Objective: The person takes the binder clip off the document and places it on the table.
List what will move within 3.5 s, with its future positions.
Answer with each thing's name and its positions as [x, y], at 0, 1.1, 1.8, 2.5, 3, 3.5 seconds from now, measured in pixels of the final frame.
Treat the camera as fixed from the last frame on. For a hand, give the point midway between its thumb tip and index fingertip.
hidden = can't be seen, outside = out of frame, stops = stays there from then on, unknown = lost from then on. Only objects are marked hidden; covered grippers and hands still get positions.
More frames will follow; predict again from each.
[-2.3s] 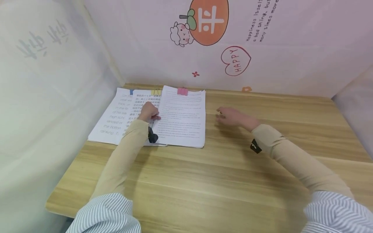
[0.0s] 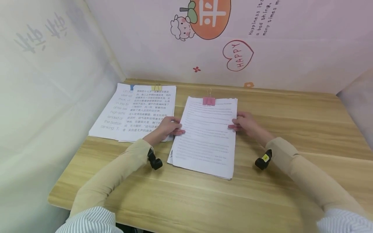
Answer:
paper stack with small print: [206, 136] [221, 156] [221, 162] [220, 163] stops
pink binder clip: [209, 101] [216, 116] [214, 119] [213, 118] [209, 108] [209, 108]
left hand: [185, 124] [204, 114] [220, 109] [220, 107] [216, 98] [215, 99]
right hand: [236, 117] [248, 134] [247, 138] stops

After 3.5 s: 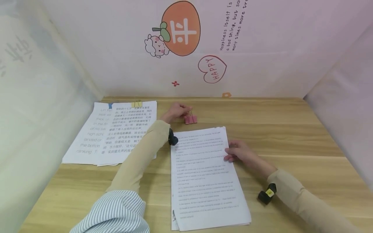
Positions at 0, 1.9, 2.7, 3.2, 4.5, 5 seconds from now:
paper stack with small print: [205, 176] [284, 146] stops
paper stack with Chinese text: [129, 130] [129, 130] [129, 130] [129, 130] [129, 129] [128, 139]
left hand: [195, 110] [196, 112] [194, 110] [142, 108] [111, 120] [110, 131]
right hand: [228, 148] [314, 131] [309, 133] stops

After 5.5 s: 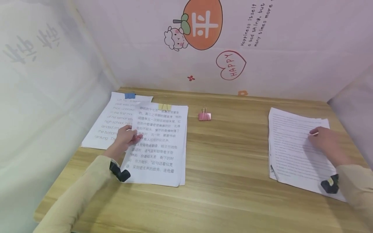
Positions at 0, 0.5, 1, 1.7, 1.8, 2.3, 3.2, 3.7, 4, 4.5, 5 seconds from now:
paper stack with Chinese text: [157, 142] [176, 156] [195, 162] [203, 164] [203, 166] [203, 169] [207, 175] [222, 167] stops
yellow binder clip: [165, 107] [183, 116] [202, 119] [210, 121] [209, 122] [207, 124] [205, 122] [185, 112] [186, 114] stops
left hand: [138, 129] [157, 138] [175, 141] [183, 139] [184, 134] [201, 116] [212, 114] [192, 105] [192, 108] stops
right hand: [313, 134] [268, 133] [237, 141] [235, 142] [235, 142] [235, 145] [236, 147] [253, 142] [256, 143] stops

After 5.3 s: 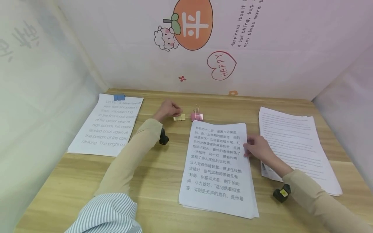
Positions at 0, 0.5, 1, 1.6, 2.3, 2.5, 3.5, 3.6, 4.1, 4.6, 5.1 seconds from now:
paper stack with large English text: [107, 124] [107, 124] [111, 123] [111, 123] [114, 121] [113, 122] [124, 145] [127, 146] [138, 153] [142, 157] [145, 159]
blue binder clip: [119, 97] [119, 97] [119, 97] [118, 96] [119, 95] [119, 95] [130, 109] [134, 110] [144, 113] [152, 116] [153, 116]
left hand: [185, 111] [159, 102] [95, 121] [94, 121] [92, 119] [92, 120] [102, 140] [105, 141] [116, 145] [123, 147] [128, 140]
right hand: [247, 142] [248, 139] [247, 139] [247, 139] [247, 140] [247, 140] [221, 140] [216, 141] [190, 144] [178, 137] [179, 134]

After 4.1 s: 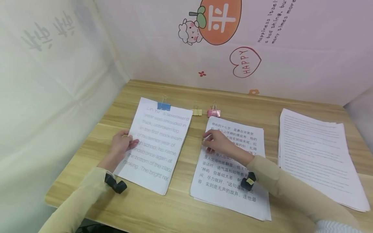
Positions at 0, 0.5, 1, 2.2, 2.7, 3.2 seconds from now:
paper stack with large English text: [156, 145] [161, 149] [163, 151] [163, 159] [162, 161] hidden
blue binder clip: [164, 106] [171, 110] [172, 110] [168, 115] [170, 107] hidden
left hand: [135, 135] [141, 138] [146, 131] [174, 106] [176, 99] unknown
right hand: [206, 140] [195, 133] [196, 129] [195, 133] [195, 134] unknown

